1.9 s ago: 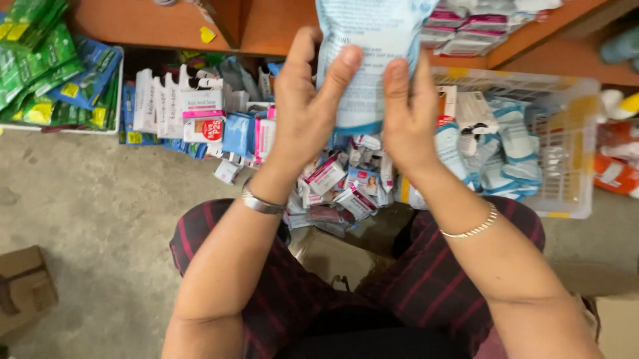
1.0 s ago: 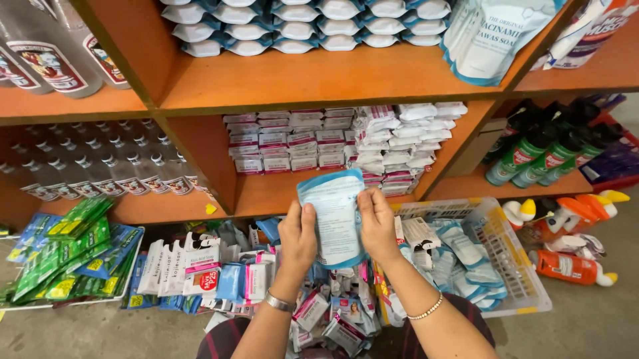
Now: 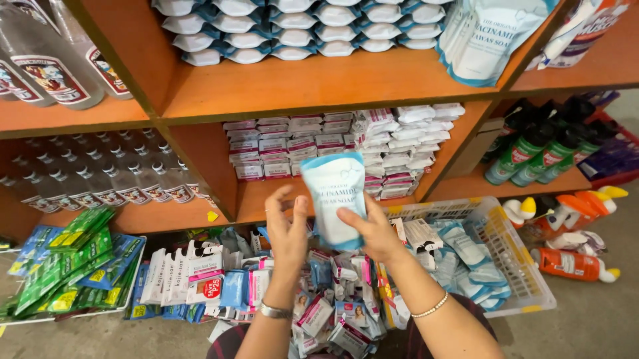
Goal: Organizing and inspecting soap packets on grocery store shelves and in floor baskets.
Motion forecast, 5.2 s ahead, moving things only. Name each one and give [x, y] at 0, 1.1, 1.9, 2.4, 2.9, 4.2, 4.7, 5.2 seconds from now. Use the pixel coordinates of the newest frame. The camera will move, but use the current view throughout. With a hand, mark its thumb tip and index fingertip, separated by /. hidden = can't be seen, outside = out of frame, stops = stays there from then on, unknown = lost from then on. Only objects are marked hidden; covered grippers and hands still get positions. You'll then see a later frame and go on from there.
blue and white soap pouch: [336, 199] [333, 235] [328, 212] [325, 200] [334, 190] [325, 177] [295, 183] [319, 192]
left hand: [301, 200]/[305, 195] [314, 200]/[314, 211] [305, 200]/[304, 214] [304, 200]/[305, 216] [318, 206]/[309, 202] [321, 220]/[328, 194] [307, 197]/[303, 196] [302, 199]/[309, 207]
right hand: [338, 215]/[340, 189] [345, 200]/[339, 210] [355, 193]/[349, 207] [352, 192]/[350, 206] [360, 185]/[350, 199] [352, 214]/[337, 198] [335, 226]/[335, 196] [337, 212]/[335, 210]

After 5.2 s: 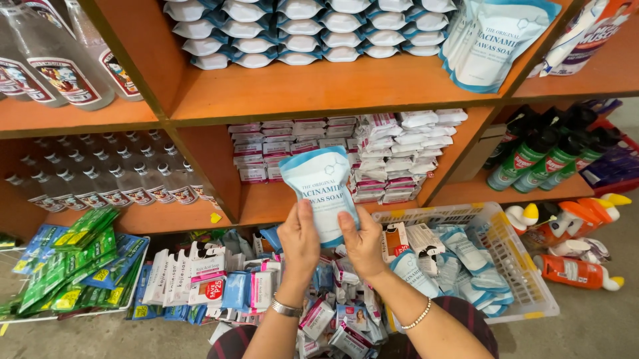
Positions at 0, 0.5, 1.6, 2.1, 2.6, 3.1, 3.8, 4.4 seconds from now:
blue and white soap pouch: [323, 195] [325, 211] [330, 217] [342, 226] [336, 236] [335, 244] [328, 232] [325, 213]
left hand: [305, 202]/[312, 210] [302, 203]/[307, 210] [302, 202]/[306, 219] [317, 210]/[320, 227] [322, 207]/[324, 204] [316, 204]/[317, 219] [299, 202]/[306, 218] [303, 202]/[303, 218]
right hand: [340, 215]/[338, 213] [343, 209]/[339, 201] [358, 200]/[352, 203] [367, 193]/[356, 204] [347, 201]/[345, 203] [344, 202]/[344, 201] [353, 199]/[352, 212] [352, 199]/[349, 214]

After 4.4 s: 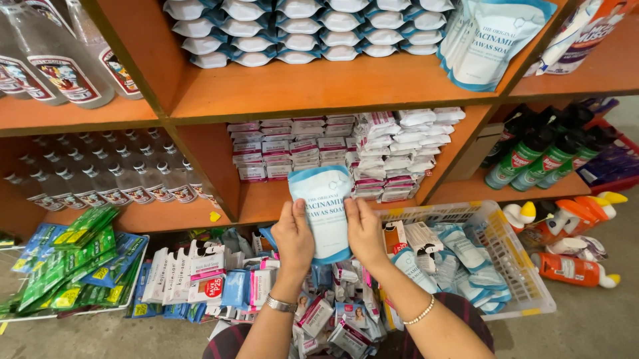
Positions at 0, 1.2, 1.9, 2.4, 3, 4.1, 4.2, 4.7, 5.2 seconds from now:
blue and white soap pouch: [323, 213] [331, 190] [327, 226] [330, 238] [330, 228] [326, 198] [326, 200] [324, 194] [291, 204]
left hand: [301, 202]/[302, 218] [349, 234]/[338, 201] [309, 208]/[309, 205] [309, 205]/[316, 211] [302, 204]/[303, 219] [337, 228]/[331, 206] [334, 227]/[330, 205] [318, 223]/[332, 209] [301, 207]/[284, 189]
right hand: [350, 199]/[348, 214] [352, 200]/[330, 193] [340, 210]/[336, 207] [343, 203]/[335, 208] [353, 200]/[348, 213] [349, 216]/[343, 192] [340, 228]/[332, 201] [350, 216]/[336, 205] [330, 233]/[320, 209]

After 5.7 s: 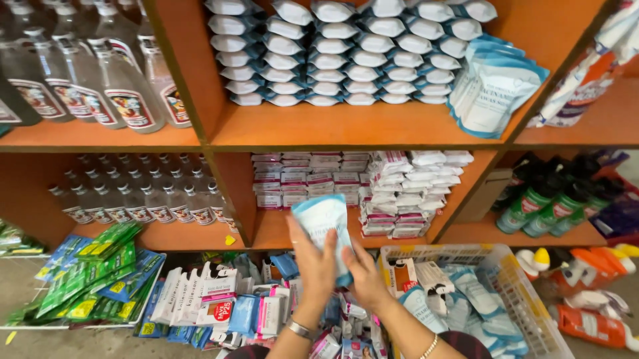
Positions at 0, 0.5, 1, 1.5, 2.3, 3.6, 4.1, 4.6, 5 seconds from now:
blue and white soap pouch: [326, 235] [334, 215] [305, 127] [306, 126] [293, 131] stops
blue and white soap pouch: [422, 309] [422, 309] [422, 309] [423, 310] [423, 310] [364, 306] [371, 319] [365, 320] [367, 303]
left hand: [333, 233]/[302, 211] [311, 225]/[305, 219] [299, 143]/[290, 138] [285, 142]/[282, 137] [397, 305]/[396, 292] [347, 265]/[358, 255] [361, 276]/[369, 272] [366, 280]/[367, 284] [356, 267]/[368, 258]
right hand: [351, 250]/[344, 234] [338, 236]/[340, 218] [314, 140]/[322, 123] [319, 142]/[320, 129] [419, 327]/[428, 306] [371, 264]/[359, 262] [368, 270]/[354, 271] [367, 265]/[352, 263] [370, 255]/[355, 247]

